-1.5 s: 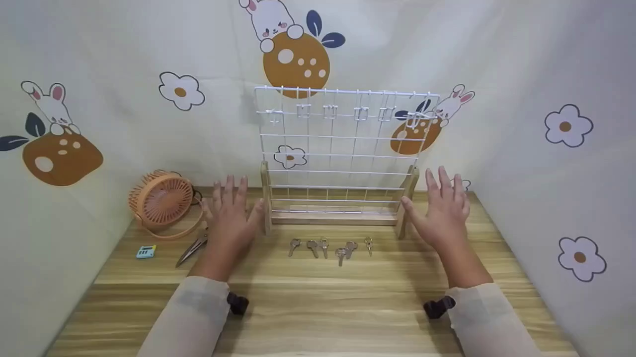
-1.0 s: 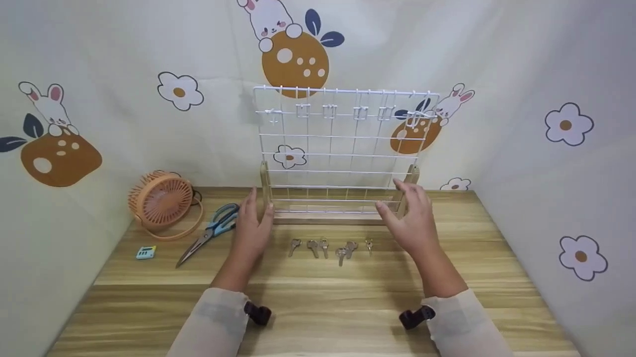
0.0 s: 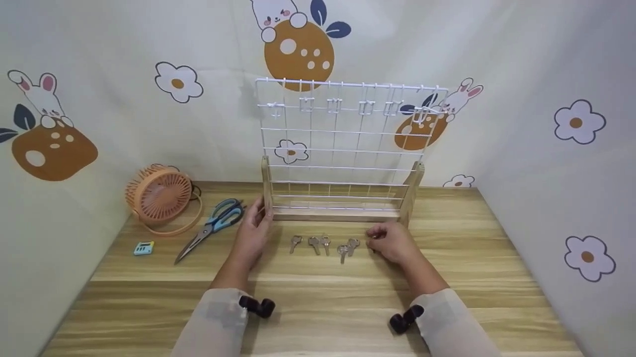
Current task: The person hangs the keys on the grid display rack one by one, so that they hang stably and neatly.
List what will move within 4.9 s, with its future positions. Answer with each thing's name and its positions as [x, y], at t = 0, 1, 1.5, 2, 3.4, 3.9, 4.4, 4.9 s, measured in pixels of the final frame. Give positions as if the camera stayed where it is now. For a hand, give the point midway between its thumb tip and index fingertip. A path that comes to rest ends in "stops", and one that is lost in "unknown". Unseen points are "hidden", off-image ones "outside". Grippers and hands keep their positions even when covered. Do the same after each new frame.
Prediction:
small silver key with ring: [371, 243] [336, 211] [296, 158] [269, 113] [276, 117] stops
right hand: [363, 243] [328, 204] [287, 148] [264, 106] [357, 211] [350, 236] [346, 244] [347, 246]

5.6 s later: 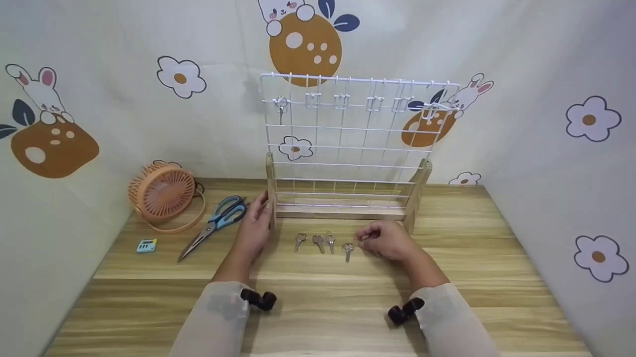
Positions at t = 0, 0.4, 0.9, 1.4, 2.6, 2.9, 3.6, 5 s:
silver key with ring: [366, 244] [369, 247] [361, 229] [345, 161] [315, 114] [315, 117] [311, 114] [311, 114]
right hand: [355, 244] [354, 238] [349, 214] [339, 150] [308, 95] [308, 101] [336, 165] [340, 251]

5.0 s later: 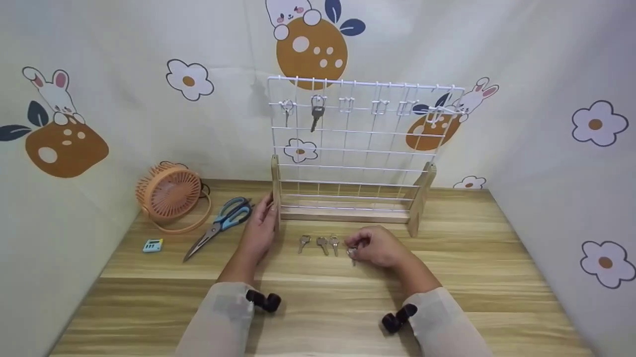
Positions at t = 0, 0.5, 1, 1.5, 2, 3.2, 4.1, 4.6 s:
silver key with ring: [352, 255] [348, 258] [356, 259] [351, 227] [358, 149] [344, 117] stops
right hand: [344, 254] [345, 256] [345, 250] [346, 215] [359, 138] [349, 137] [336, 213] [331, 232]

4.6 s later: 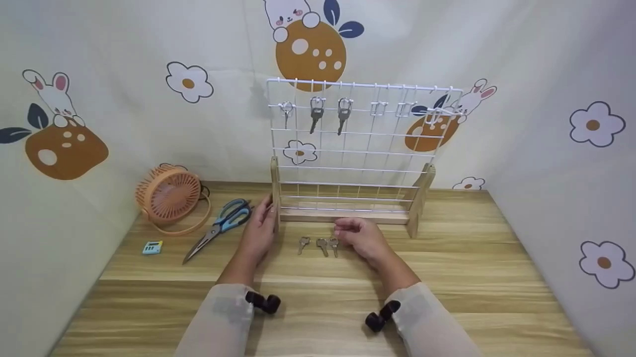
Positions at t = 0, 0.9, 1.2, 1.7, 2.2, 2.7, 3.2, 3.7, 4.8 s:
silver key with ring: [335, 247] [336, 248] [341, 227] [352, 202] [374, 151] [376, 122] stops
right hand: [331, 233] [329, 240] [335, 222] [352, 195] [379, 141] [386, 110] [384, 108] [367, 145] [319, 231]

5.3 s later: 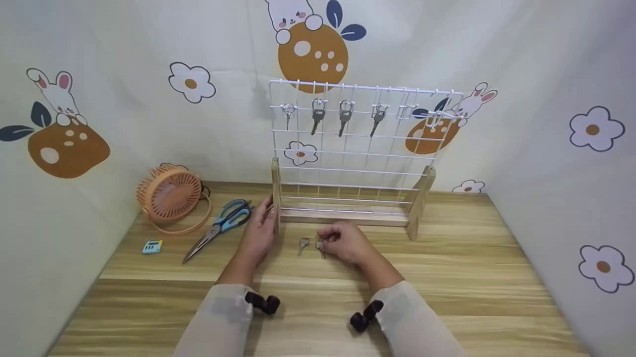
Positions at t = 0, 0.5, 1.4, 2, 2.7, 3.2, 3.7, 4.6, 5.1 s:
silver key with ring: [321, 247] [322, 252] [337, 214] [375, 180] [414, 128] [410, 121] [408, 124] [403, 123] [403, 123]
right hand: [315, 245] [318, 248] [337, 213] [379, 174] [417, 115] [413, 108] [412, 111] [342, 186] [308, 221]

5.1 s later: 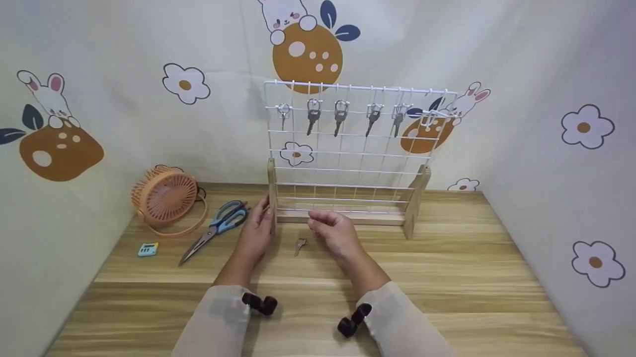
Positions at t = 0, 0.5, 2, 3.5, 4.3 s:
small silver key with ring: [299, 245] [299, 245] [316, 220] [444, 141] [425, 127]
right hand: [305, 222] [298, 243] [314, 214] [451, 118] [441, 168]

